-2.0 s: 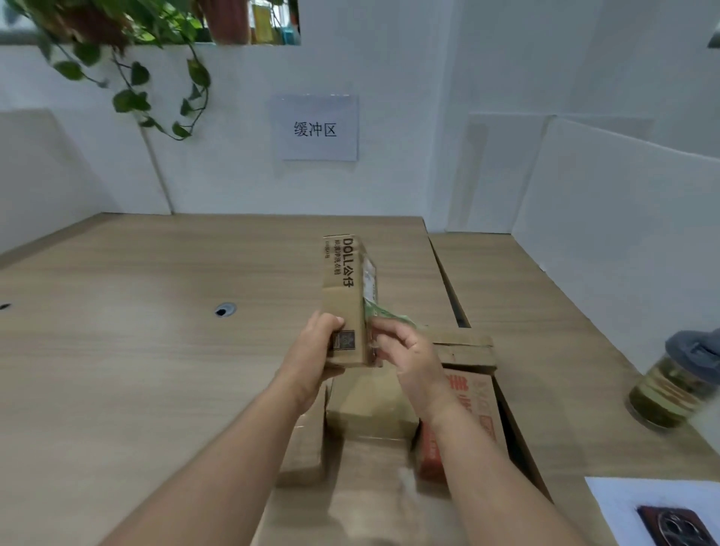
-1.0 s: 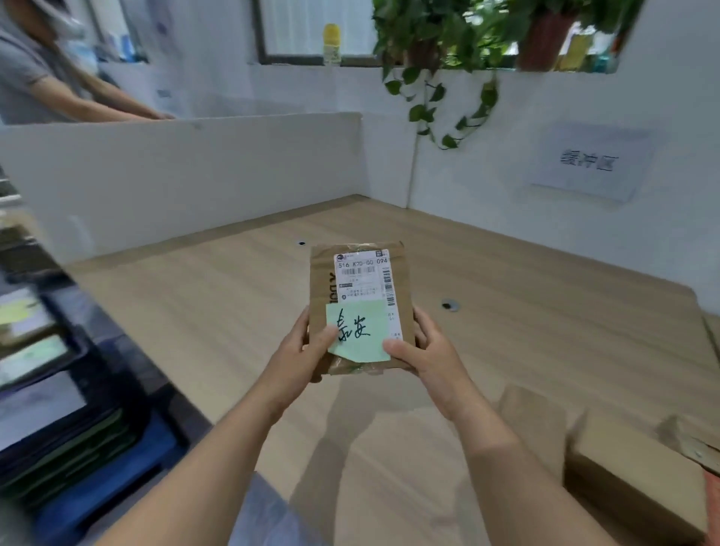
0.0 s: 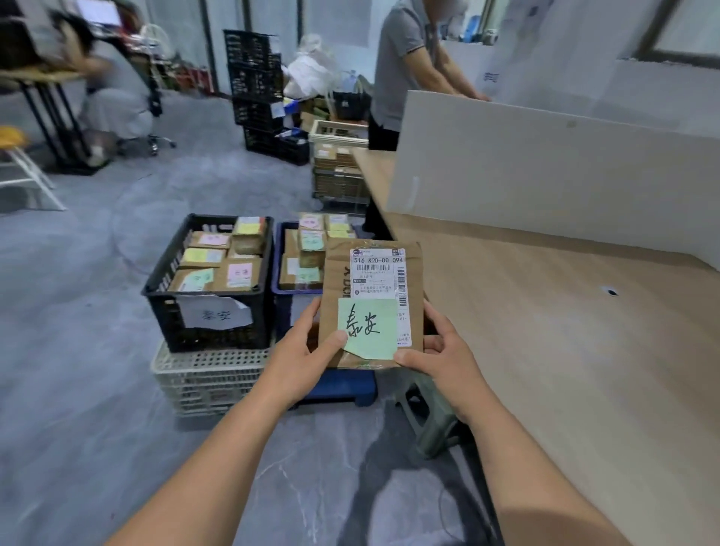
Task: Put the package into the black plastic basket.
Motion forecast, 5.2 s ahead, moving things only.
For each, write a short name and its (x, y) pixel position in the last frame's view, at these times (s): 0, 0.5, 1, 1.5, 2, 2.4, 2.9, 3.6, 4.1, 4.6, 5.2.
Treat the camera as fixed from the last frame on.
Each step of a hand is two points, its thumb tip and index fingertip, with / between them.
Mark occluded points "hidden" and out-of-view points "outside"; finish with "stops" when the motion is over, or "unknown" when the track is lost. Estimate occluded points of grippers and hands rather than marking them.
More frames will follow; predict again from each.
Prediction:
brown DOLL box with green note: (372, 304) (312, 255) (283, 227) (235, 209) (210, 219) (204, 223) (213, 234) (214, 236) (216, 234) (216, 234) hidden
left hand: (344, 328)/(326, 288) (269, 276)/(253, 249) (247, 244)/(232, 222) (194, 215)/(185, 197) (176, 219)/(176, 207) (191, 229)/(190, 212) (198, 240)/(200, 234) (199, 245)/(200, 234) (211, 212)/(211, 202) (250, 201)/(255, 191) (341, 289)/(358, 263)
right hand: (392, 359)/(415, 296) (331, 282)/(343, 241) (298, 242)/(306, 213) (239, 217)/(253, 197) (213, 225)/(227, 212) (208, 228)/(214, 216) (216, 239)/(220, 240) (245, 230)/(256, 222) (245, 214)/(255, 213) (273, 205)/(288, 202) (369, 311)/(400, 300)

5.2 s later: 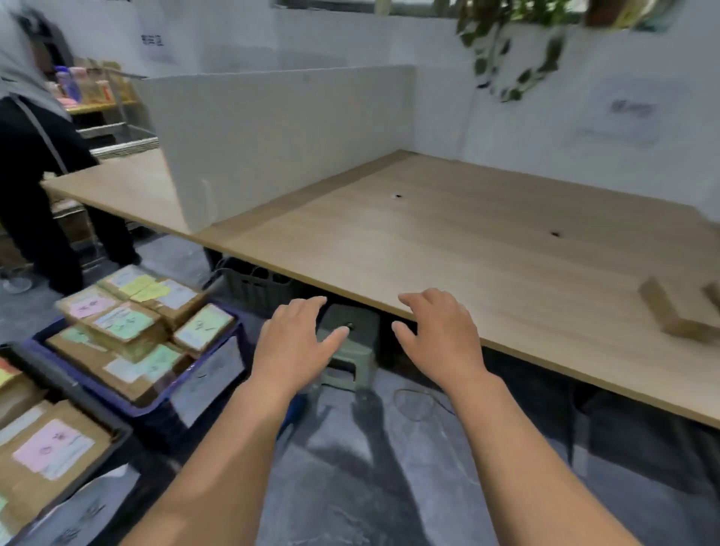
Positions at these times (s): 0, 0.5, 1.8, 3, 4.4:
left hand: (346, 322)/(324, 289) (566, 327)/(546, 291) outside outside outside
right hand: (395, 316)/(399, 289) (622, 351)/(630, 327) outside outside outside

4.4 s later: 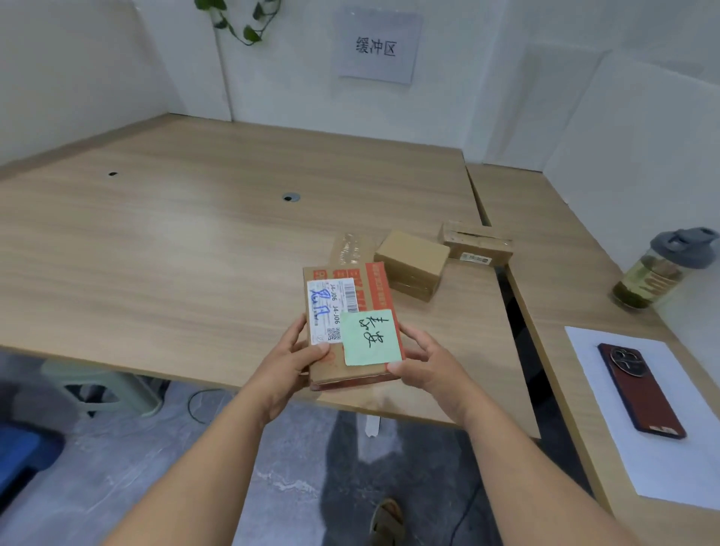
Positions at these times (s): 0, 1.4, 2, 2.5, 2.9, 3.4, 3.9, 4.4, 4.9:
red-printed box with green note: (351, 324) outside outside outside outside outside outside outside outside
left hand: (328, 349)/(315, 314) outside outside unknown
right hand: (385, 369)/(392, 321) (59, 311)/(27, 262) outside outside outside outside outside outside outside

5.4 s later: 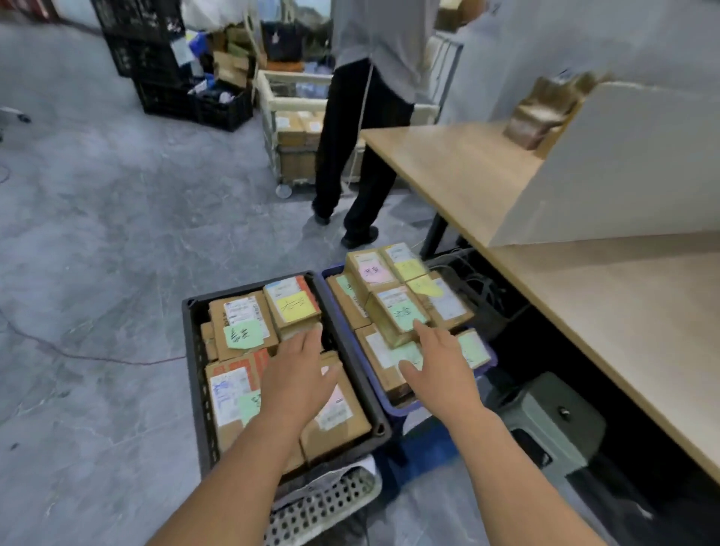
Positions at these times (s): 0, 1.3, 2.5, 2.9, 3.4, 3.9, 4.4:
left hand: (339, 353)/(318, 311) outside outside outside outside outside outside
right hand: (401, 355)/(416, 315) outside unknown

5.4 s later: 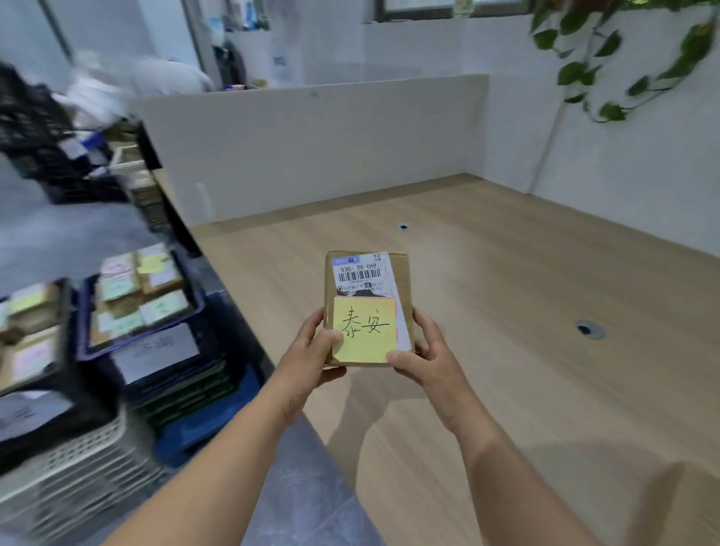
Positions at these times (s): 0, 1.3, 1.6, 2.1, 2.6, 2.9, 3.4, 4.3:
plain brown box with yellow note: (368, 308) outside outside outside outside outside outside (4, 311)
left hand: (337, 338)/(337, 307) outside outside outside outside outside outside outside/(5, 330)
right hand: (386, 360)/(401, 305) outside/(4, 330) outside outside/(8, 294) (12, 318)/(24, 298) (5, 323)/(24, 304) (17, 329)/(36, 311) (30, 322)/(53, 307)

